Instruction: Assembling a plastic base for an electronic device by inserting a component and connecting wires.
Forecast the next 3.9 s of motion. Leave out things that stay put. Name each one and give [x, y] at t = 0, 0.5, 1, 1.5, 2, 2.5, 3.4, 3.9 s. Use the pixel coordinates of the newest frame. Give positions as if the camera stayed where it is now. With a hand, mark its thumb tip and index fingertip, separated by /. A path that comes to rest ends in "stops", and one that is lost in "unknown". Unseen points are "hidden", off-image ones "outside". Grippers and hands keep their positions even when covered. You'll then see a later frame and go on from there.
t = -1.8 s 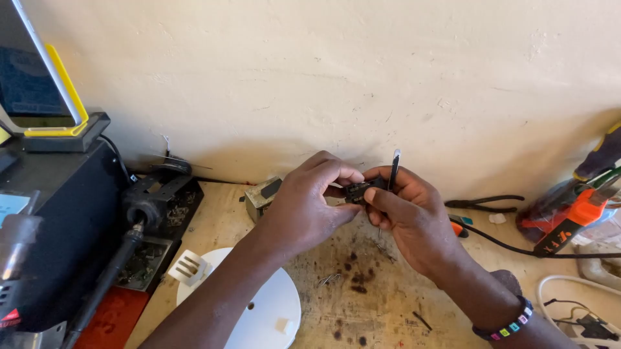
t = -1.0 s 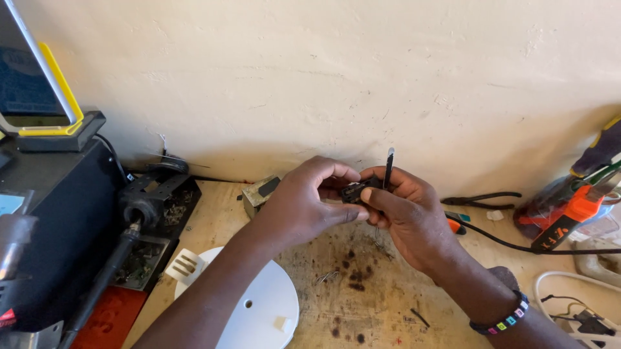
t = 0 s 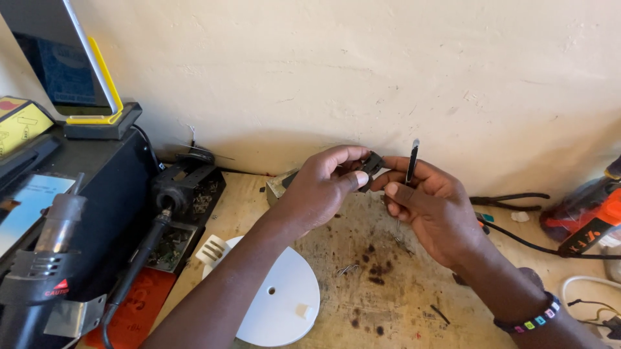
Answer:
black plastic connector insert: [370, 169] [347, 139] [325, 123] [295, 97] [311, 97] [349, 149] hidden hidden
round white plastic base: [270, 291] [270, 291] [270, 291] [374, 179] [391, 171] [393, 169] [367, 173] [364, 181]
metal tweezers: [408, 178] [359, 217] [392, 233] stops
left hand: [362, 175]/[372, 149] [345, 144]/[349, 119] [323, 132]/[329, 105] [295, 109]/[291, 85] [314, 109]/[305, 87] [353, 182]/[342, 144] [341, 146]/[347, 128] [311, 117]/[342, 124]
right hand: [388, 188]/[382, 162] [372, 222]/[370, 219] [267, 348]/[262, 254] [435, 184]/[370, 158] [460, 168]/[388, 142] [455, 178]/[381, 150] [376, 243]/[387, 143] [347, 238]/[386, 151]

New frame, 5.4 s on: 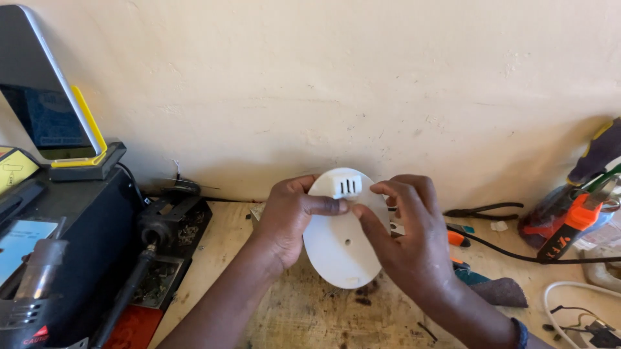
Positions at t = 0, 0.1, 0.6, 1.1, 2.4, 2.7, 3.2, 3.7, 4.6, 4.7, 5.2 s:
black plastic connector insert: hidden hidden [362, 193] [391, 214] [369, 197] [368, 197] [368, 199] [365, 204] [373, 191] [377, 187] hidden
round white plastic base: [346, 231] [347, 232] [360, 202] [359, 237] [349, 237] [353, 246] [355, 247] [352, 248] [370, 230] [379, 227] [363, 231]
left hand: [349, 211]/[348, 187] [356, 212]/[352, 185] [377, 244]/[364, 168] [363, 218]/[365, 170] [364, 200]/[347, 200] [356, 198]/[358, 179] [358, 202]/[354, 195] [357, 206]/[354, 196] [368, 200]/[365, 197] [373, 207]/[370, 187] [363, 196]/[362, 196]
right hand: [360, 211]/[375, 189] [362, 211]/[371, 183] [375, 223]/[371, 190] [401, 231]/[392, 199] [405, 200]/[365, 179] [366, 203]/[348, 187] [369, 208]/[351, 184] [372, 200]/[351, 182] [379, 192]/[375, 170] [381, 188]/[382, 169] [384, 195]/[389, 154]

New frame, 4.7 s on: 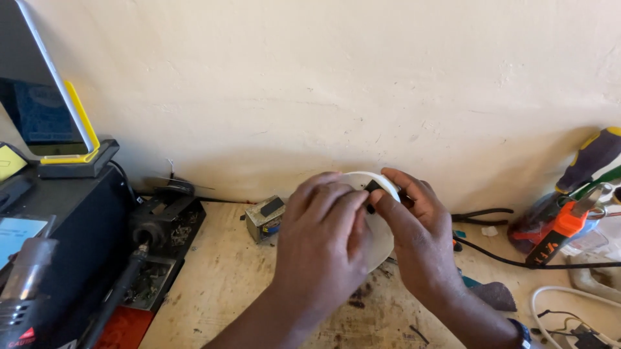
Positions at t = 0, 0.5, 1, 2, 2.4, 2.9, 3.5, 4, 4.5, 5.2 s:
round white plastic base: [374, 231] [357, 235] [344, 255] [347, 260] [347, 262] [348, 263] [348, 264] [325, 239] [328, 241] [328, 233]
left hand: [369, 211]/[366, 191] [359, 199]/[357, 199] [349, 216]/[358, 181] [349, 224]/[356, 197] [352, 224]/[357, 199] [352, 225]/[358, 203] [351, 224]/[356, 203] [324, 205]/[323, 171] [334, 204]/[334, 170] [319, 197]/[325, 171]
right hand: [377, 191]/[377, 173] [379, 199]/[385, 158] [364, 212]/[366, 183] [367, 209]/[363, 182] [367, 209]/[362, 183] [366, 210]/[361, 184] [367, 209]/[361, 185] [373, 249]/[375, 243] [370, 255]/[369, 247] [377, 225]/[377, 224]

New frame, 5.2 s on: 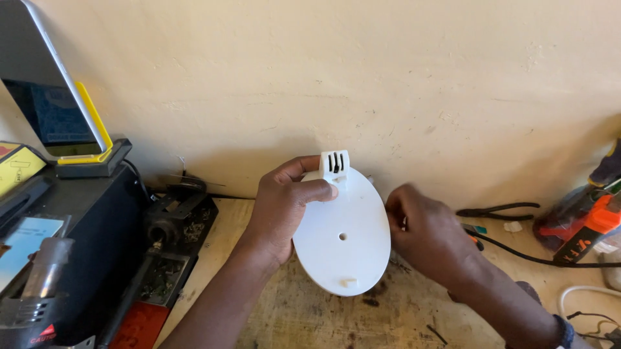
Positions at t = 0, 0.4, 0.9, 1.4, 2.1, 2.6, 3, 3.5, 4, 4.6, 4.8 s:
round white plastic base: [342, 231] [342, 234] [349, 244] [352, 248] stops
metal tweezers: hidden [447, 181] [399, 239] [396, 243] [403, 242] [403, 242] [397, 245] [393, 253] [395, 259] [391, 264] [387, 263]
left hand: [332, 194]/[338, 166] [337, 197]/[342, 171] [345, 206]/[352, 180] [347, 209]/[357, 184] [347, 208]/[355, 183] [348, 210]/[356, 183] [347, 210]/[356, 185] [348, 214]/[358, 184] [351, 214]/[360, 187] [350, 215]/[364, 186] [351, 214]/[365, 186]
right hand: [392, 221]/[393, 220] [413, 183]/[416, 179] [375, 219]/[380, 224] [377, 222]/[379, 223] [382, 222]/[385, 221] [384, 221]/[382, 222] [383, 225]/[379, 221] [382, 235]/[377, 228] [384, 240]/[379, 236] [377, 241]/[374, 235] [375, 243]/[373, 230]

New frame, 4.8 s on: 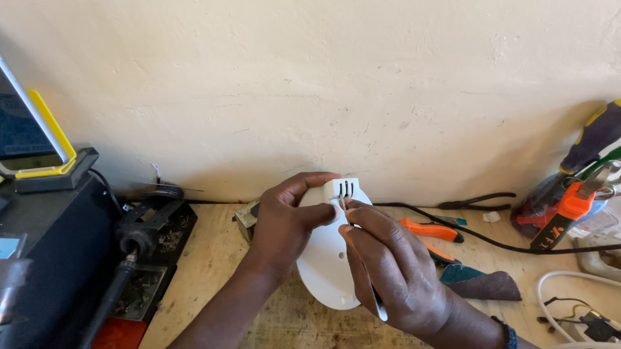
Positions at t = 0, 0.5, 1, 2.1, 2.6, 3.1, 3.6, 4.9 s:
round white plastic base: [336, 247] [336, 247] [337, 247] [333, 242] [334, 243] [335, 244] [325, 225] [324, 231]
metal tweezers: [364, 262] [361, 268] [360, 267] [362, 270] [364, 266] [365, 265] [390, 272] [403, 239]
left hand: [330, 213]/[344, 183] [329, 212]/[343, 181] [331, 213]/[345, 181] [330, 207]/[337, 175] [329, 207]/[336, 177] [330, 209]/[338, 179] [317, 200]/[319, 152] [340, 205]/[337, 161]
right hand: [352, 241]/[349, 229] [350, 245]/[346, 234] [353, 246]/[346, 229] [354, 249]/[348, 242] [356, 247]/[348, 238] [356, 247]/[349, 237] [370, 235]/[371, 230] [362, 209]/[366, 175]

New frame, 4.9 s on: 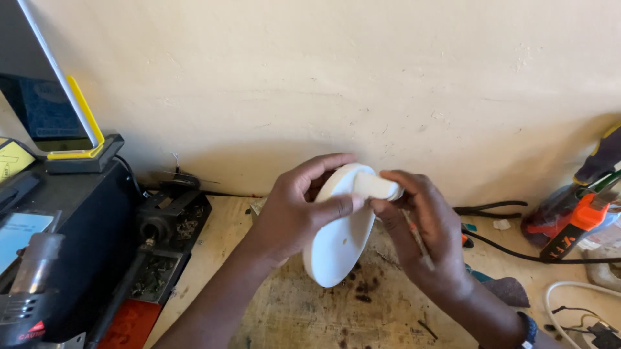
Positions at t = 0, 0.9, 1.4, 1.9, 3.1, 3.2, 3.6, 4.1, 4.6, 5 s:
black plastic connector insert: hidden [377, 191] [384, 207] [377, 202] [383, 193] [366, 180] [357, 189] [344, 189] [347, 197] [344, 190]
round white plastic base: [340, 226] [367, 234] [375, 227] [357, 211] [367, 238] [368, 230] [367, 234] [353, 231] [363, 238] [360, 230]
metal tweezers: [417, 238] [427, 213] [431, 202] [426, 201] [437, 196] [435, 183] [431, 206] [371, 205] [405, 220] [382, 218]
left hand: [358, 201]/[355, 160] [372, 210]/[370, 175] [386, 223]/[388, 185] [359, 218]/[376, 186] [366, 201]/[358, 204] [355, 194]/[348, 191] [344, 208]/[361, 177] [328, 203]/[340, 176] [342, 215]/[345, 175] [348, 214]/[339, 171]
right hand: [379, 207]/[384, 174] [411, 203]/[392, 178] [398, 223]/[401, 192] [392, 218]/[398, 188] [393, 193]/[390, 181] [407, 180]/[394, 176] [402, 194]/[400, 170] [378, 210]/[363, 181] [394, 194]/[401, 181] [373, 213]/[366, 214]

